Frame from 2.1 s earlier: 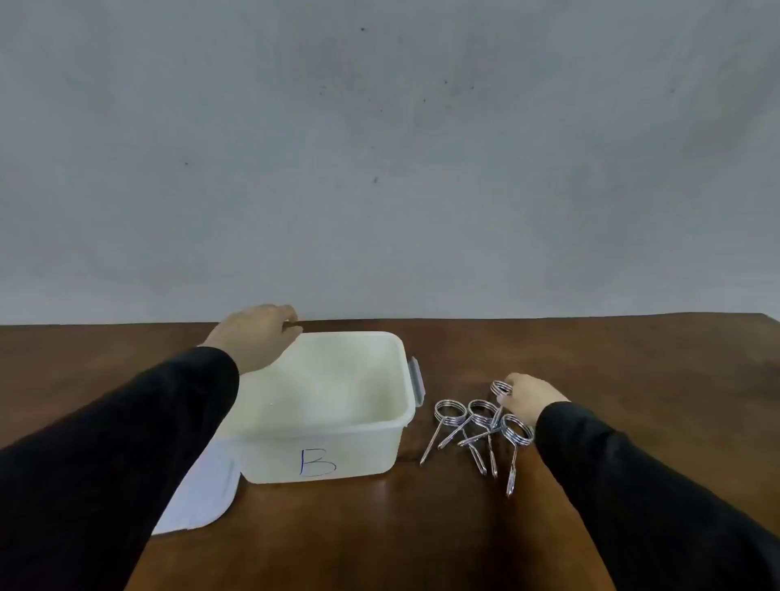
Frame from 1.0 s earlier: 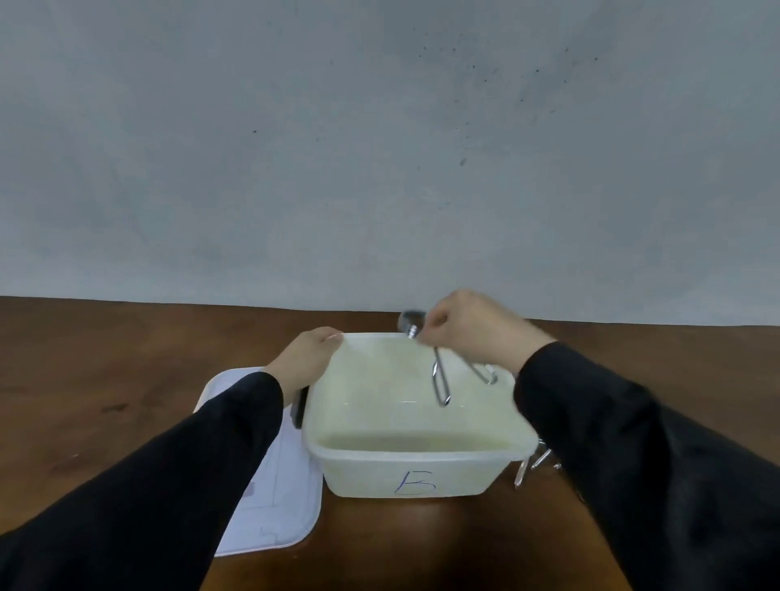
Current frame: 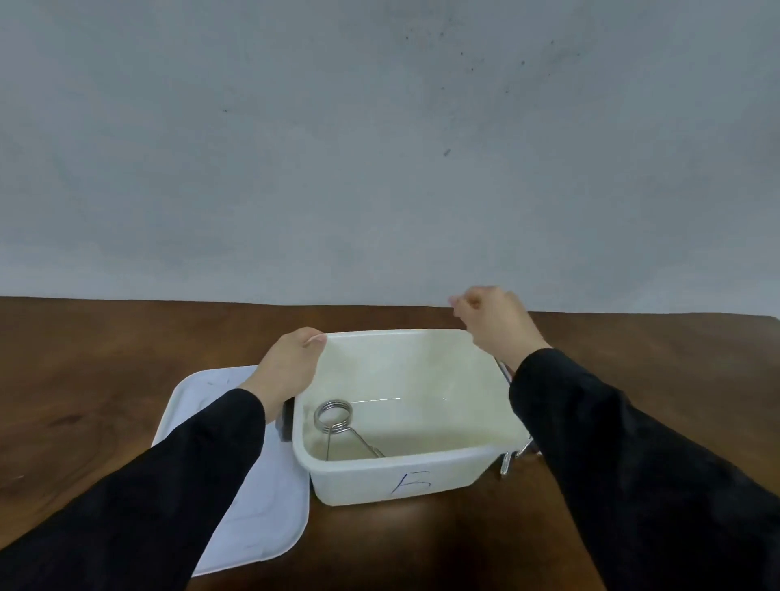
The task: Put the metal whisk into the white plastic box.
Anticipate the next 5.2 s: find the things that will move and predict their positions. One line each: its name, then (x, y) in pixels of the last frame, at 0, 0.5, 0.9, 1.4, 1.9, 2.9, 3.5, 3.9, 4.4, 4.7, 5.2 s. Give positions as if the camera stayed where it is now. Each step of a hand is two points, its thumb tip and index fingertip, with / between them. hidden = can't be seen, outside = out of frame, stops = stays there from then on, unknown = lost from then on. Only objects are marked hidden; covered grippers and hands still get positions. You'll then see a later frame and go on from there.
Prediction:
metal coil spring whisk: (590, 449) (590, 449) (591, 446) (460, 315) (337, 417) stops
metal coil spring whisk: (553, 429) (553, 429) (553, 429) (553, 429) (553, 429) (553, 429) (553, 428) (578, 381) (428, 392) (430, 416) (432, 419)
right hand: (456, 296)/(467, 322) (573, 427)/(594, 426) (575, 427)/(584, 436) (452, 302)/(463, 314) (333, 404)/(332, 403) (541, 385)/(553, 392) (541, 418)/(553, 423) (566, 369)/(580, 383) (421, 377)/(440, 384) (419, 412)/(429, 402) (523, 391)/(528, 403)

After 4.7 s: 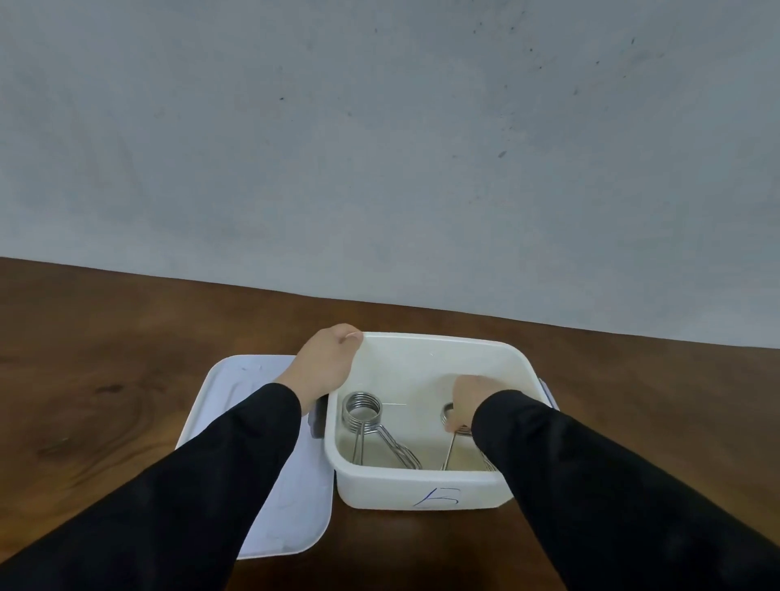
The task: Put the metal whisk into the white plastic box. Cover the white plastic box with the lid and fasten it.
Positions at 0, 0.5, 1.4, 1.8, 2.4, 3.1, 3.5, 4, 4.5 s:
metal coil spring whisk: (566, 460) (566, 460) (504, 365) (462, 424) (460, 423) (460, 426) (460, 426) (460, 426) hidden
white plastic lid with gray handle: (262, 453) (262, 453) (262, 453) (262, 453) (262, 453) (262, 453) (262, 453) (244, 398) (431, 319)
left hand: (353, 330)/(362, 339) (356, 330)/(362, 336) (360, 330)/(369, 341) (354, 330)/(364, 335) (353, 330)/(362, 339) (279, 393)/(286, 402) (298, 568)/(287, 565) (193, 495)/(212, 464) (207, 247)/(255, 274)
right hand: (448, 422)/(458, 412) (563, 414)/(566, 426) (494, 344)/(520, 362) (454, 405)/(468, 408) (449, 397)/(461, 399) (334, 524)/(380, 554) (316, 549)/(330, 573) (279, 563)/(267, 528) (585, 359)/(585, 318)

